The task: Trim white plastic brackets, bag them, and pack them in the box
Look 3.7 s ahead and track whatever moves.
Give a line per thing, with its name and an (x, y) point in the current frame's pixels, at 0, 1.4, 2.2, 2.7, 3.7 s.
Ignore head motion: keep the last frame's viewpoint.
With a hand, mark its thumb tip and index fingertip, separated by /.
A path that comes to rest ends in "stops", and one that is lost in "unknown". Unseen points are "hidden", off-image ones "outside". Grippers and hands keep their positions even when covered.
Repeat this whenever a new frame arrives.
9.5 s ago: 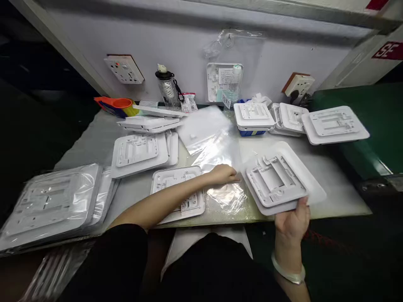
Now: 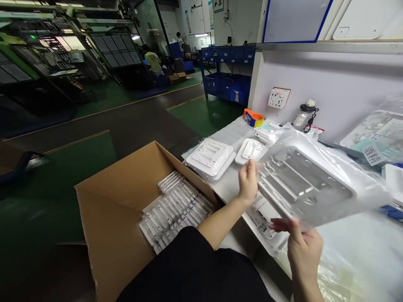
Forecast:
white plastic bracket: (312, 182) (206, 147) stops
white plastic bracket: (268, 220) (325, 229) outside outside outside
clear plastic bag: (318, 179) (209, 148) stops
clear plastic bag: hidden (382, 243) (355, 248) (353, 241) (381, 241)
right hand: (289, 217)/(276, 222) (345, 269)/(334, 255) unknown

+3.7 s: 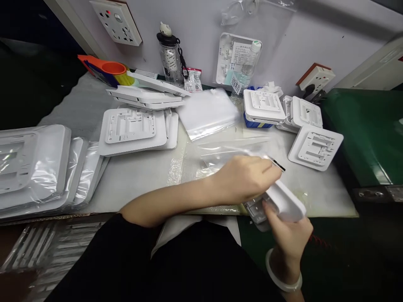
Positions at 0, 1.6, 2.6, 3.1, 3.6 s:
white plastic bracket: (274, 197) hidden (232, 186) (268, 185) (201, 174)
clear plastic bag: (233, 165) (231, 167) (281, 209) (324, 218) (253, 182)
left hand: (268, 171)/(260, 178) (274, 242)/(287, 238) (221, 190)/(217, 162) (228, 194)/(237, 179) (170, 145)/(166, 148)

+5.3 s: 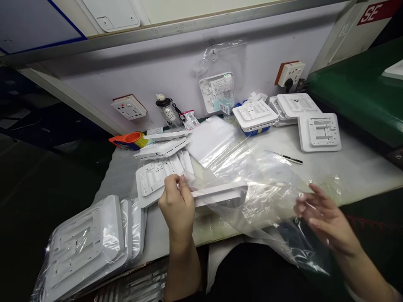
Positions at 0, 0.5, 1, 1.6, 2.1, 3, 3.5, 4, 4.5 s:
white plastic bracket: (217, 195) (248, 211) (215, 205) (208, 182) (224, 197) (229, 199) stops
clear plastic bag: (258, 206) (288, 186) (265, 179) (246, 166) (259, 190) (259, 195) (259, 191) (259, 194) (259, 190)
left hand: (181, 179)/(183, 181) (171, 199)/(178, 193) (163, 190)/(170, 192) (168, 152)/(173, 153) (193, 201)/(197, 203) (215, 211)/(236, 204) (213, 211)/(236, 204) (211, 212)/(236, 205) (215, 211)/(238, 205)

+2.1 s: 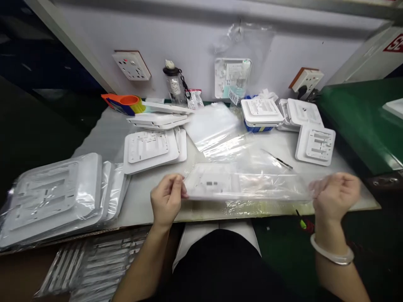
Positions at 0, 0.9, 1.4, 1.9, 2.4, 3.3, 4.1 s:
clear plastic bag: (249, 183) (246, 189) (246, 186) (245, 189) (247, 185) (246, 183) (214, 184)
left hand: (181, 178)/(184, 181) (200, 196)/(222, 193) (198, 195)/(222, 193) (195, 195)/(222, 194) (200, 195)/(223, 194) (198, 196)/(220, 190) unknown
right hand: (334, 173)/(332, 178) (286, 195)/(282, 180) (287, 183)/(290, 182) (270, 195)/(269, 180) (308, 161)/(314, 170) (268, 190)/(271, 199) (209, 203)/(194, 200)

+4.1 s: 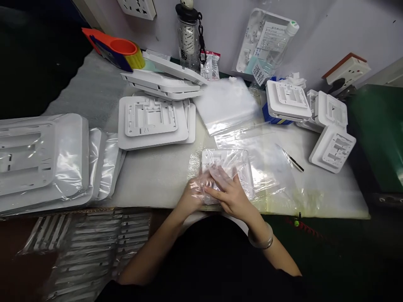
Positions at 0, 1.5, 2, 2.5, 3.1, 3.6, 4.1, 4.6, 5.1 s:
white plastic bracket: (227, 174) (63, 143) (24, 159) (10, 163) (13, 169) outside (32, 179) (31, 184) (27, 184)
clear plastic bag: (224, 175) (50, 140) (24, 159) (10, 163) (13, 169) outside (29, 182) (31, 186) (28, 185)
stack of bagged white brackets: (54, 169) (54, 169) (54, 169) (52, 168) (51, 175) (40, 169) (75, 197) (73, 201) (68, 198)
right hand: (216, 195)/(200, 190) (250, 205)/(252, 179) (171, 203)/(168, 184) outside/(105, 170) (56, 181)/(104, 153) outside/(36, 147) (78, 224)/(92, 189) (64, 184)/(78, 175) (57, 191)/(105, 159)

